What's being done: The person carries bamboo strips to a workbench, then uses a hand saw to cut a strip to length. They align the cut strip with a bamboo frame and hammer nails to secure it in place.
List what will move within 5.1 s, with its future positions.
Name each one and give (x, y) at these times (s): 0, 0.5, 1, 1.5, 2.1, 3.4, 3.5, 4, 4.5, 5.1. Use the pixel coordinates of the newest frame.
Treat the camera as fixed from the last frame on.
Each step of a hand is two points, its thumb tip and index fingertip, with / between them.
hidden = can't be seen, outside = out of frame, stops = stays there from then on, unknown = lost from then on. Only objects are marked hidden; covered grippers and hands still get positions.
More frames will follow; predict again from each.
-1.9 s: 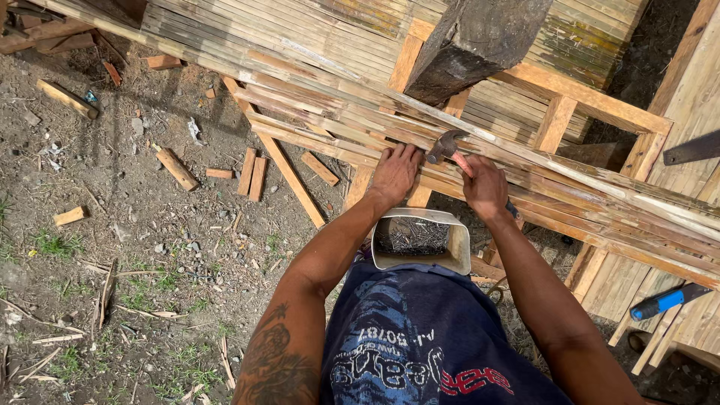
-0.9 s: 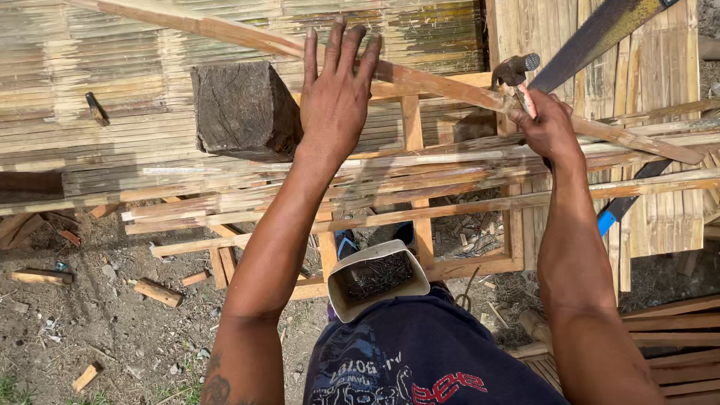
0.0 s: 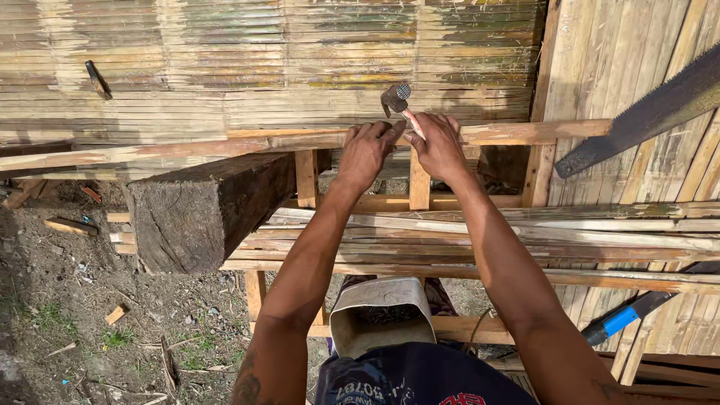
claw hammer with red and black handle: (414, 123) (420, 133) (414, 131) (411, 138) (534, 166) (393, 197) (388, 204) (256, 252) (154, 260) (122, 247)
long tan bamboo strip: (287, 142) (303, 139) (285, 136) (295, 138) (271, 140) (203, 88) (203, 88) (203, 88) (257, 83) (214, 102)
left hand: (395, 145)/(405, 126) (360, 138)/(370, 124) (391, 143)/(384, 128) (379, 147)/(376, 128) (391, 139)/(393, 120) (386, 300)/(387, 289) (392, 321)/(394, 317) (151, 281)/(147, 270) (263, 233)/(266, 230) (218, 237)/(217, 236)
right hand: (407, 137)/(409, 119) (418, 146)/(420, 124) (415, 142)/(416, 123) (413, 145)/(411, 127) (530, 175)/(539, 155) (378, 204)/(378, 190) (371, 209)/(378, 202) (245, 263)/(248, 250) (155, 277)/(157, 264) (123, 266)/(129, 245)

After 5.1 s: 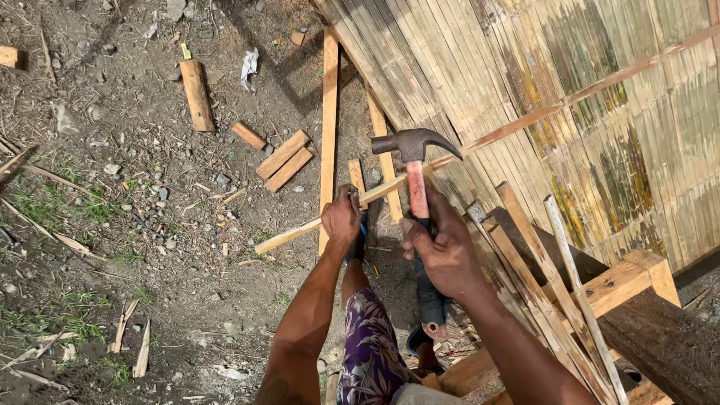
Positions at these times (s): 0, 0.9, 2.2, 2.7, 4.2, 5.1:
claw hammer with red and black handle: (417, 194) outside (679, 404) (654, 382) outside outside
long tan bamboo strip: (529, 118) outside (619, 276) (621, 264) (657, 295) (644, 285)
left hand: (356, 193)/(352, 189) (624, 358)/(622, 344) (688, 334)/(688, 324) (671, 342)/(678, 338) outside/(685, 404) (672, 404)/(699, 404)
right hand: (404, 221)/(412, 192) outside (679, 381)/(682, 381) (647, 368)/(653, 369) outside outside

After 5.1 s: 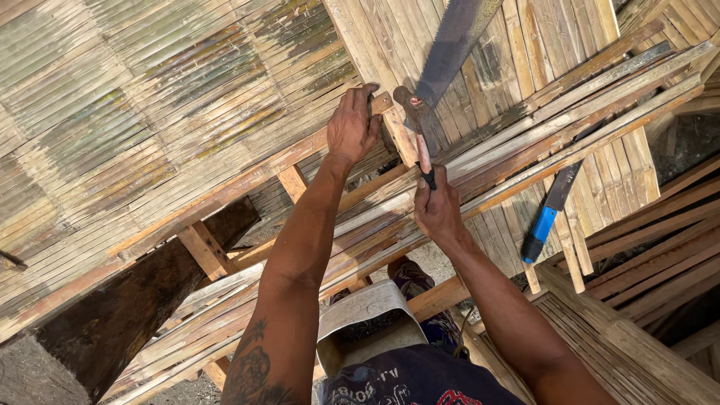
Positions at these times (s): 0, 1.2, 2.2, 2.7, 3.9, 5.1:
claw hammer with red and black handle: (422, 146) (372, 149) (344, 179) (330, 173) (330, 179) (327, 172)
long tan bamboo strip: (169, 225) (10, 348) stops
left hand: (377, 116)/(375, 87) (368, 307)/(374, 292) (314, 238)/(316, 225) (291, 153)/(286, 145) (284, 165)/(274, 147) (367, 315)/(376, 308)
right hand: (422, 164)/(423, 141) (385, 177)/(390, 167) (360, 206)/(364, 202) (350, 202)/(352, 193) (338, 196)/(343, 188) (345, 194)/(357, 190)

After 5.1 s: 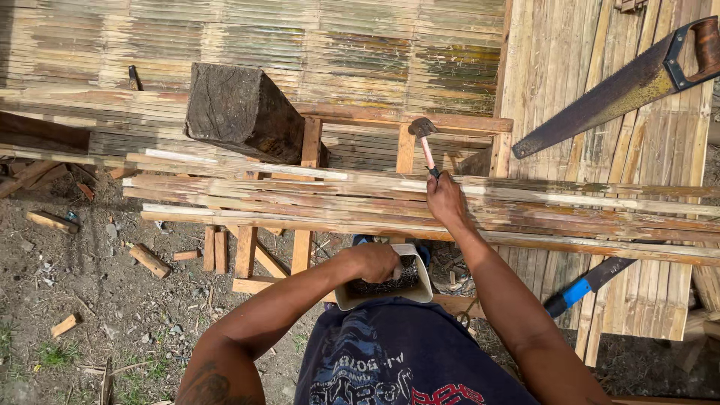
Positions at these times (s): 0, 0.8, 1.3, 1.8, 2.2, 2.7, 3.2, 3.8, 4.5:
claw hammer with red and black handle: (428, 152) (382, 161) (350, 135) (340, 137) (342, 152) (353, 182) (329, 168) (341, 146) (326, 138)
left hand: (385, 276)/(394, 278) (365, 296)/(368, 287) (209, 146)/(208, 147) (241, 111)/(246, 114) (339, 275)/(340, 270) (343, 262)/(346, 248) (256, 259)/(251, 252) (314, 113)/(319, 113) (314, 112)/(321, 110)
right hand: (430, 175)/(438, 181) (387, 187)/(394, 193) (352, 164)/(360, 174) (341, 161)/(346, 168) (345, 176)/(352, 181) (358, 207)/(366, 207) (327, 195)/(332, 202) (334, 167)/(340, 174) (330, 170)/(334, 167)

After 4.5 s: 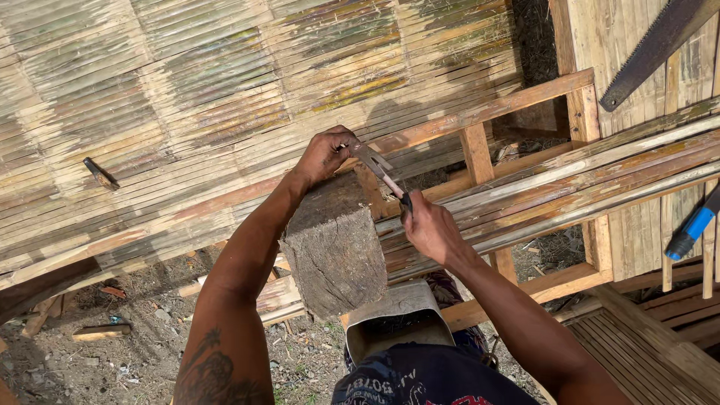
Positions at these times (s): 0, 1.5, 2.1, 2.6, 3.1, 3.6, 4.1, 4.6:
claw hammer with red and black handle: (388, 181) (393, 203) (387, 305) (301, 236) (283, 221) (286, 213) (286, 228) (282, 239)
left hand: (355, 153)/(361, 146) (401, 336)/(409, 322) (322, 212)/(324, 205) (273, 186)/(277, 179) (301, 172)/(300, 165) (304, 169)/(302, 162) (285, 177)/(300, 153) (283, 177)/(297, 151)
right hand: (410, 215)/(413, 210) (404, 193)/(411, 176) (401, 292)/(396, 278) (329, 248)/(335, 242) (310, 241)/(317, 239) (312, 234)/(315, 232) (309, 247)/(316, 240) (299, 236)/(305, 231)

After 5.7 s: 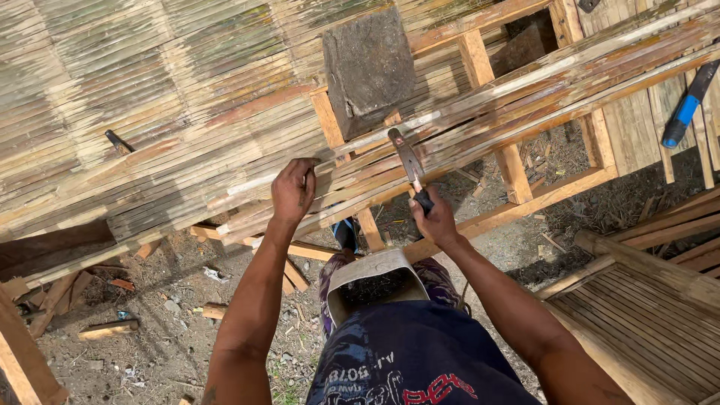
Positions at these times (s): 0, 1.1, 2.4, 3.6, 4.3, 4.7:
claw hammer with red and black handle: (413, 177) (634, 125) stops
thin whitish bamboo strip: (484, 98) (484, 98) (484, 98) (484, 98) (487, 96) (527, 90)
pale orange-edged bamboo strip: (472, 154) (519, 137) (449, 159) (447, 159) (451, 168) (450, 167)
left hand: (310, 173)/(315, 164) (486, 151)/(494, 142) (405, 178)/(401, 167) (415, 179)/(411, 161) (418, 177)/(411, 164) (405, 167)/(401, 150)
right hand: (411, 202)/(420, 199) (600, 139)/(627, 118) (414, 144)/(413, 136) (419, 147)/(419, 138) (425, 121)/(428, 107) (416, 144)/(420, 134)

